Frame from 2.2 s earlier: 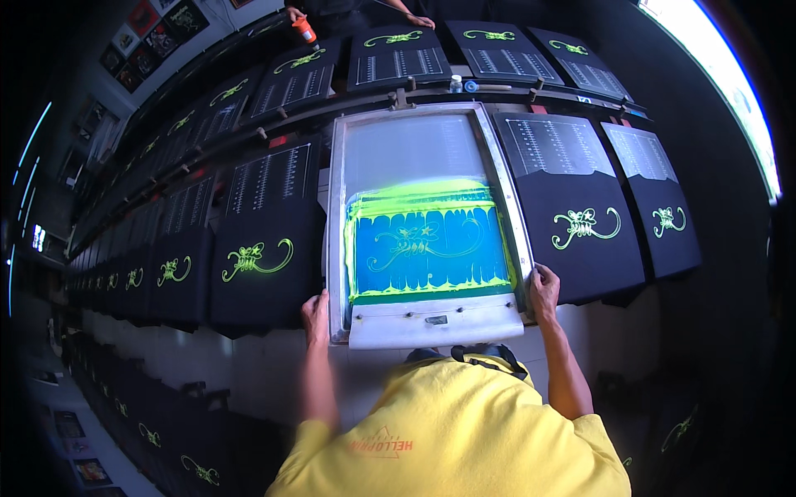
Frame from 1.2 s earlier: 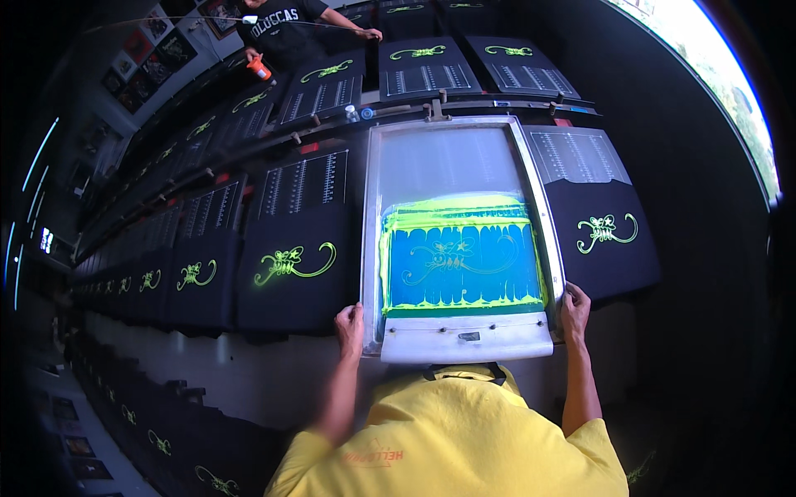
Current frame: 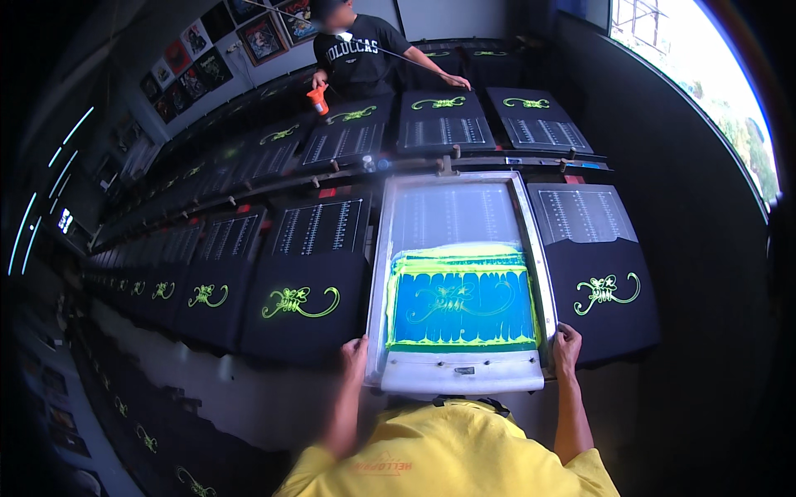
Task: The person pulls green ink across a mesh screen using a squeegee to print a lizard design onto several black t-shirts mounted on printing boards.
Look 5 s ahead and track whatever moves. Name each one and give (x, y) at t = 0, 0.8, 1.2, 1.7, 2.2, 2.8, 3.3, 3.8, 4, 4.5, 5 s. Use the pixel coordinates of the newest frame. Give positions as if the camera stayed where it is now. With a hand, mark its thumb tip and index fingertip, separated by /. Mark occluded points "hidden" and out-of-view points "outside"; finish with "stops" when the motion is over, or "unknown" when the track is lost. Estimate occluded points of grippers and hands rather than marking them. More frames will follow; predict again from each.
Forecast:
squeegee with metal handle and green blade: (463, 370) (458, 374) (460, 372) (455, 366) (467, 347) (458, 279) (461, 264) (468, 352) (467, 344) (469, 350) (465, 355)
left hand: (364, 336)/(366, 348) (366, 339)/(360, 350) (368, 338)/(365, 345) (417, 389)/(423, 399) (461, 388)/(471, 394) (456, 387)/(462, 400) stops
right hand: (558, 332)/(555, 325) (552, 334)/(551, 327) (540, 335)/(541, 319) (497, 386)/(482, 360) (492, 359)/(489, 345) (477, 287)/(475, 276) (481, 268)/(478, 260) (491, 356)/(488, 343) (491, 354)/(490, 341) (491, 360)/(489, 346) (492, 364)/(487, 349)

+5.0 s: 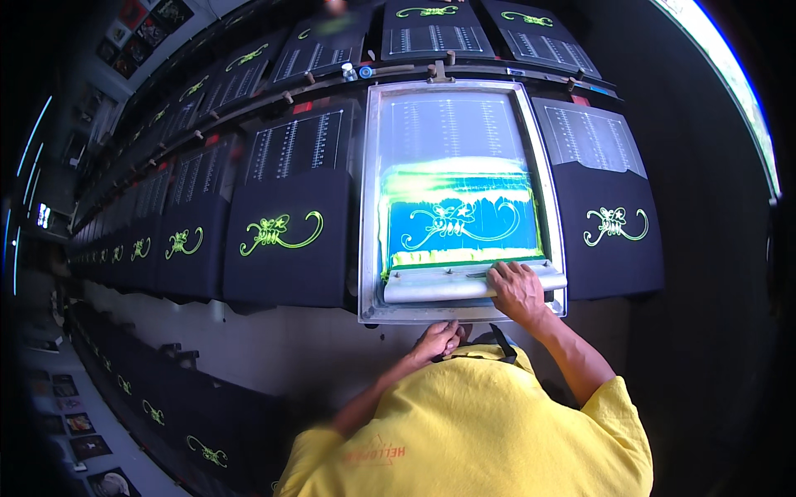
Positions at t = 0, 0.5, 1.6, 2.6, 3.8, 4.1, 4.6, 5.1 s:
squeegee with metal handle and green blade: (470, 282) (471, 281) (462, 197) (462, 229) (460, 301) (465, 302) (457, 305) (457, 306)
left hand: (456, 319)/(463, 334) (399, 299)/(403, 279) (392, 204)/(404, 194) (386, 237)/(398, 222) (387, 320)/(399, 294) (407, 327)/(401, 290) (352, 274)/(348, 284) (351, 275)/(351, 285)
right hand: (499, 294)/(494, 276) (500, 293)/(491, 268) (528, 202)/(527, 194) (526, 237)/(525, 227) (513, 327)/(522, 289) (523, 316)/(535, 286) (561, 273)/(559, 263) (559, 264)/(557, 257)

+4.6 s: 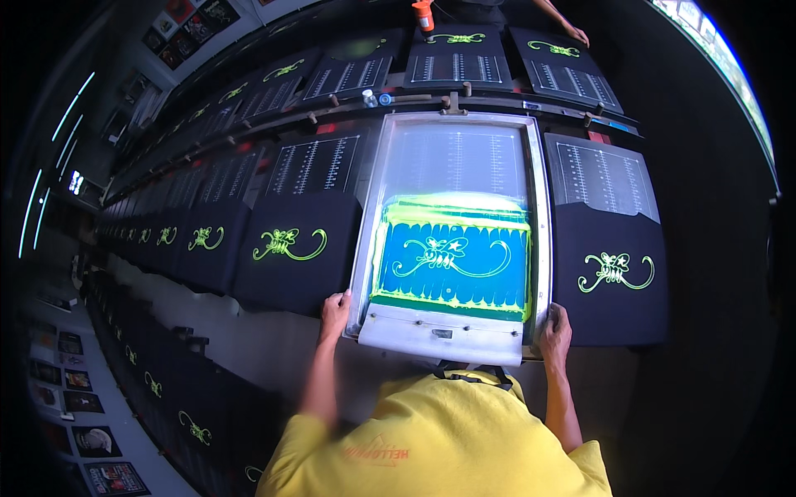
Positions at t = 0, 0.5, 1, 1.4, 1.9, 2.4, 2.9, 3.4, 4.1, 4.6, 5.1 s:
left hand: (349, 290)/(345, 299) (349, 292)/(349, 300) (350, 293)/(350, 302) (352, 290)/(353, 302) (345, 286)/(353, 290) (349, 290)/(356, 292) (364, 284)/(369, 285) (360, 282)/(363, 291) (359, 282)/(361, 292) (361, 283)/(359, 289) (353, 293)/(353, 296)
right hand: (552, 316)/(552, 305) (551, 306)/(551, 299) (553, 305)/(553, 300) (554, 305)/(554, 301) (559, 303)/(558, 297) (556, 303)/(554, 297) (565, 303)/(564, 295) (563, 302)/(562, 295) (561, 304)/(561, 297) (560, 304)/(560, 296) (515, 321)/(520, 305)

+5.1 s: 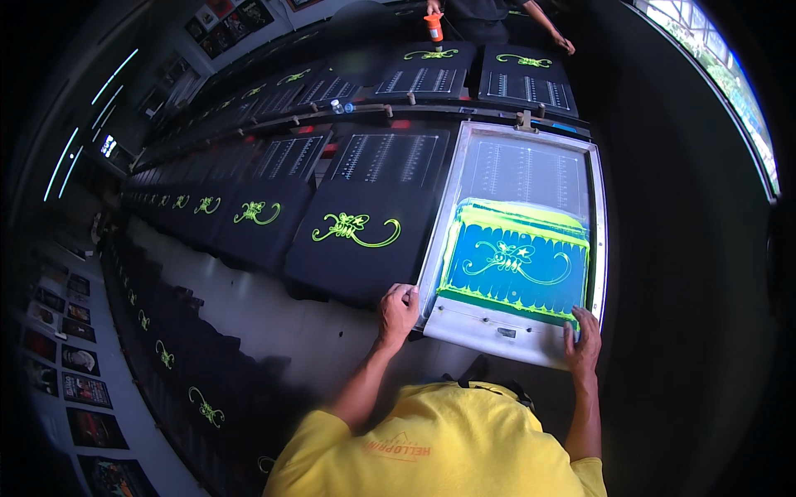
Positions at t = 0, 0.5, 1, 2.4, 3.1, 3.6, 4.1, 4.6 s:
squeegee with metal handle and green blade: (501, 332) (505, 315) (514, 290) (517, 303) (517, 308) (511, 312) (520, 258) (518, 277)
left hand: (416, 287)/(413, 290) (496, 355)/(501, 364) (495, 347)/(499, 361) (492, 350)/(491, 365) (454, 298)/(461, 294) (447, 301)/(459, 288) (460, 245)/(469, 239) (453, 262)/(465, 255)
right hand: (569, 327)/(575, 312) (537, 342)/(535, 316) (542, 310)/(540, 292) (543, 317)/(543, 302) (575, 326)/(573, 312) (571, 333)/(571, 321) (575, 275)/(576, 268) (579, 293)/(577, 287)

